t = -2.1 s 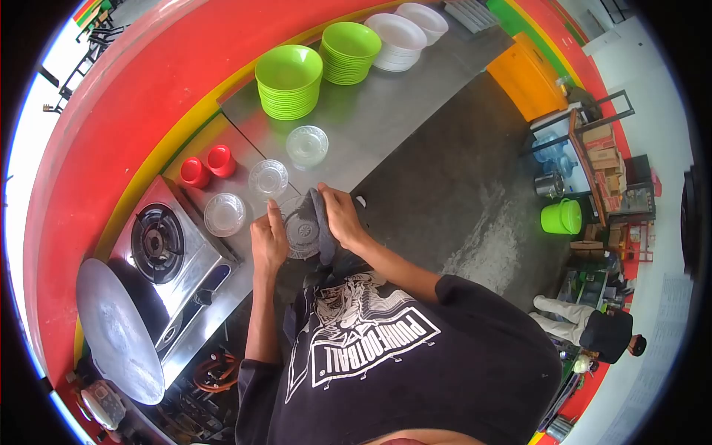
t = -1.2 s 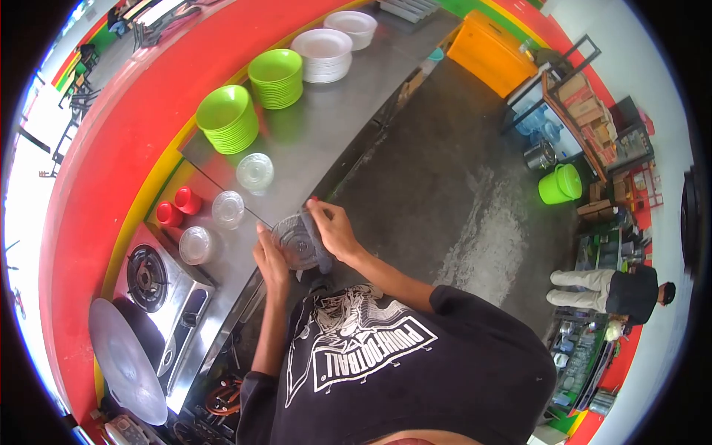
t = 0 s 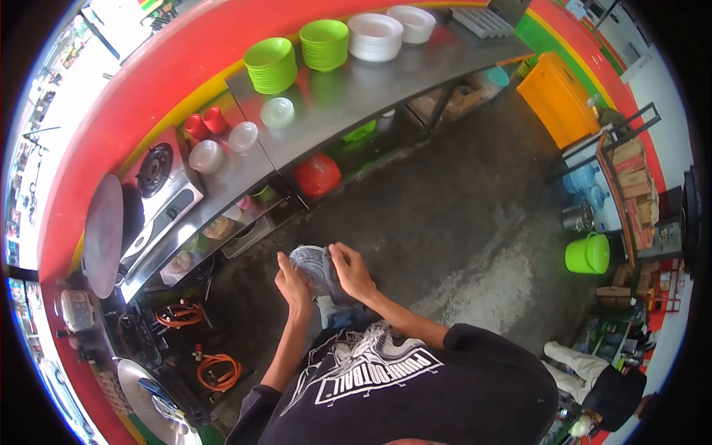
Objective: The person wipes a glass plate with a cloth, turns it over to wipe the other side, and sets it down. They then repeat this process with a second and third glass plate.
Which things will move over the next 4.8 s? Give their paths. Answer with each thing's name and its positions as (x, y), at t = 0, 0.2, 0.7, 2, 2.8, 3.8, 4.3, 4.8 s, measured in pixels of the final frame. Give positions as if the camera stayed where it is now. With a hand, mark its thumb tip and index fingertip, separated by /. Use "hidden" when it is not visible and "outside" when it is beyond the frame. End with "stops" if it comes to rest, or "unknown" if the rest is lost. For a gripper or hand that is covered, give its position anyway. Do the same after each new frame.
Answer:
dark grey cloth: (332, 278) (331, 259) (274, 195) (299, 110) (289, 127) (293, 135) (300, 143) (344, 112)
small clear glass plate: (310, 268) (312, 255) (272, 196) (289, 116) (284, 124) (284, 146) (291, 134) (284, 126)
left hand: (279, 254)/(296, 273) (284, 244)/(308, 251) (255, 181)/(284, 173) (272, 110)/(291, 103) (263, 123)/(279, 106) (259, 149)/(273, 125) (260, 135)/(278, 114) (250, 127)/(273, 101)
right hand: (333, 246)/(337, 263) (331, 237)/(333, 247) (268, 189)/(274, 185) (297, 116)/(297, 105) (289, 135)/(279, 127) (293, 143)/(286, 132) (296, 153)/(287, 139) (329, 128)/(328, 117)

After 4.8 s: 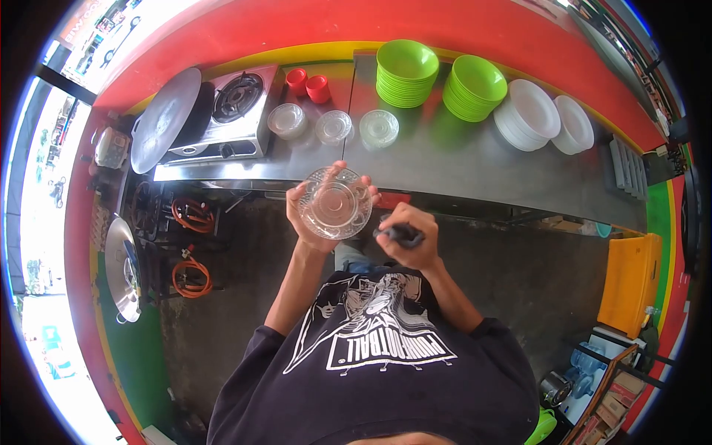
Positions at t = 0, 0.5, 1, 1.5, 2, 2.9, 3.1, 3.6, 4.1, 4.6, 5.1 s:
dark grey cloth: (403, 235) (375, 246) (361, 217) (355, 234) (367, 239) (375, 201) (380, 210) (319, 185) (324, 157) (404, 157) (415, 161)
small clear glass plate: (335, 204) (343, 209) (358, 224) (340, 211) (348, 216) (363, 216) (372, 218) (316, 194) (311, 158) (391, 166) (396, 168)
left hand: (299, 182)/(345, 160) (320, 200)/(351, 167) (340, 203)/(372, 180) (313, 206)/(348, 177) (311, 197)/(346, 194) (348, 188)/(356, 213) (352, 197)/(357, 212) (283, 182)/(297, 191) (272, 153)/(290, 156) (363, 164)/(391, 169) (381, 170)/(380, 167)
right hand: (375, 240)/(383, 228) (361, 249)/(361, 237) (356, 207)/(359, 197) (348, 234)/(344, 223) (351, 246)/(353, 226) (373, 186)/(370, 181) (396, 181)/(382, 185) (322, 160)/(320, 172) (315, 125)/(311, 136) (389, 127)/(395, 141) (403, 135)/(402, 138)

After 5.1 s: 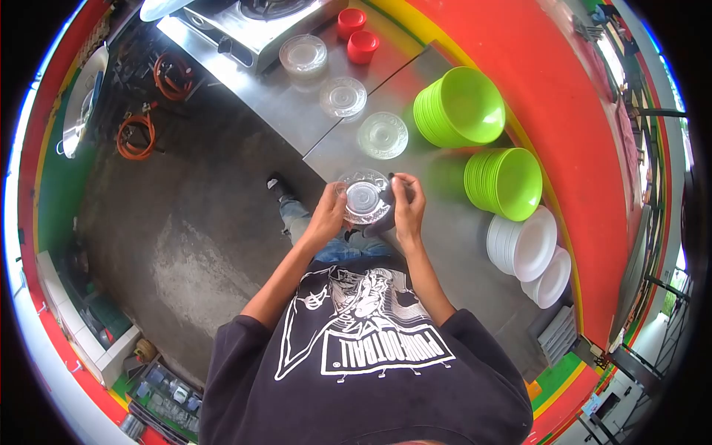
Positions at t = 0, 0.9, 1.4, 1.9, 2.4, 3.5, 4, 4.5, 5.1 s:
dark grey cloth: (384, 214) (393, 177) (391, 173) (367, 178) (335, 185) (323, 153) (336, 126) (311, 77) (323, 71)
small clear glass plate: (364, 197) (385, 136) (385, 130) stops
small clear glass plate: (344, 97) (344, 97) (344, 97) (344, 97) (344, 97) (333, 129) (303, 101) (307, 88) (309, 83)
left hand: (346, 193)/(350, 186) (369, 136)/(362, 129) (370, 131)/(362, 121) (355, 109)/(344, 122) (334, 96)/(325, 118) (315, 110)/(314, 115) (298, 55)/(332, 81) (305, 50)/(342, 69) (307, 44)/(346, 59)
right hand: (395, 181)/(393, 179) (403, 145)/(409, 152) (402, 142)/(410, 151) (407, 165)/(401, 168) (365, 178)/(361, 180) (344, 134)/(338, 137) (368, 110)/(373, 115) (306, 91)/(326, 71) (321, 89)/(337, 66)

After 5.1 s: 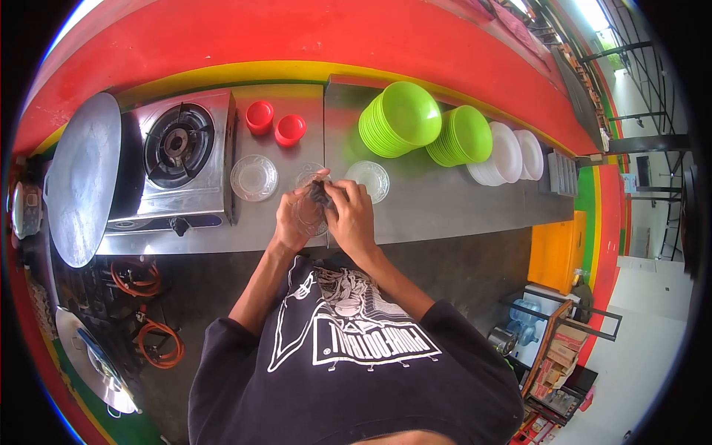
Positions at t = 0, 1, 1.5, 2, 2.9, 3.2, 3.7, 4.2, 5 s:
dark grey cloth: (319, 195) (325, 223) (325, 202) (316, 245) (304, 236) (316, 238) (358, 215) (361, 206) (360, 206)
small clear glass plate: (310, 208) (311, 206) (314, 217) (311, 207) (312, 210) (311, 213) (341, 217) (348, 215) (351, 238)
left hand: (296, 188)/(326, 171) (299, 205)/(317, 173) (306, 197)/(334, 179) (291, 197)/(317, 174) (282, 190)/(313, 177) (280, 191)/(308, 180) (324, 194)/(321, 215) (335, 201)/(334, 221) (355, 212)/(350, 225)
right hand: (330, 208)/(328, 184) (321, 230)/(323, 214) (321, 206)/(325, 188) (307, 242)/(305, 223) (298, 247)/(302, 219) (306, 246)/(315, 220) (386, 192)/(371, 193) (390, 181)/(367, 187) (370, 197)/(369, 196)

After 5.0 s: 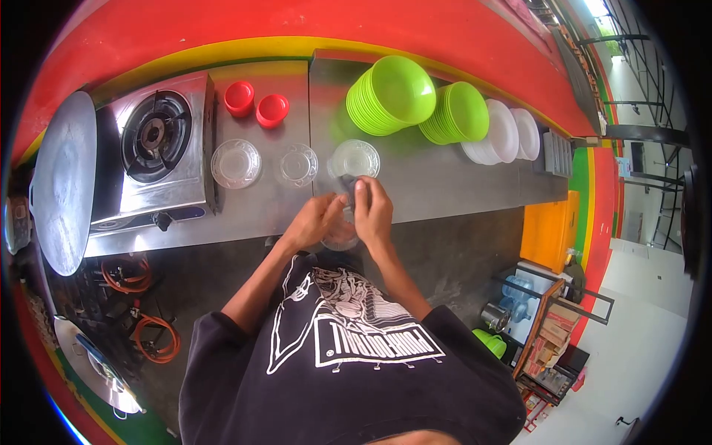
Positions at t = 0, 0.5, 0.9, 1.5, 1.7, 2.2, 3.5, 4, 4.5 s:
dark grey cloth: (349, 191) (373, 199) (380, 204) (389, 164) (389, 163) (384, 164) (364, 204) (361, 217) (321, 184)
small clear glass plate: (340, 226) (361, 216) (383, 217) (358, 167) (359, 166) stops
small clear glass plate: (297, 165) (297, 165) (297, 165) (297, 165) (297, 165) (297, 165) (297, 165) (302, 183) (309, 218)
left hand: (344, 198)/(340, 212) (348, 201)/(359, 209) (379, 210)/(382, 213) (348, 172)/(337, 147) (347, 170)/(338, 145) (344, 168)/(339, 143) (313, 187)/(305, 146) (296, 179)/(308, 166) (308, 191)/(320, 196)
right hand: (361, 182)/(360, 180) (390, 187)/(380, 198) (390, 197)/(379, 203) (380, 161)/(388, 161) (380, 159)/(388, 159) (376, 161)/(385, 161) (389, 186)/(383, 185) (381, 211)/(377, 199) (315, 178)/(323, 169)

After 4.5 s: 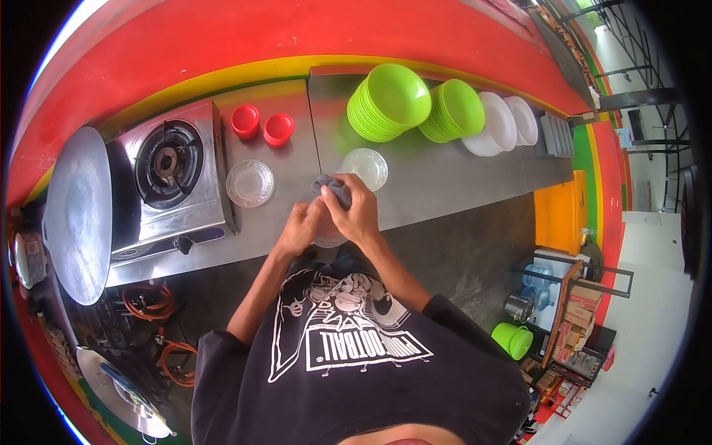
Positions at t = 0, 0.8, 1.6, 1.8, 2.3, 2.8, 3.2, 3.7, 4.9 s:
dark grey cloth: (334, 191) (347, 205) (359, 213) (362, 217) (362, 229) (338, 222) (314, 224) (301, 213) (320, 194)
small clear glass plate: (326, 225) (335, 215) (336, 227) (346, 244) (337, 243) (318, 229) (310, 209) (298, 186) (302, 188)
left hand: (322, 199)/(334, 204) (305, 205)/(319, 218) (304, 209)/(318, 230) (343, 208)/(335, 227) (328, 203)/(317, 234) (298, 206)/(322, 205) (283, 199)/(311, 185) (256, 181)/(292, 157) (271, 185)/(305, 161)
right hand: (328, 186)/(334, 177) (352, 175)/(339, 188) (354, 194)/(345, 207) (351, 211)/(348, 218) (349, 224)/(347, 224) (319, 230)/(320, 227) (305, 237)/(300, 207) (311, 231)/(304, 203) (319, 206)/(320, 182)

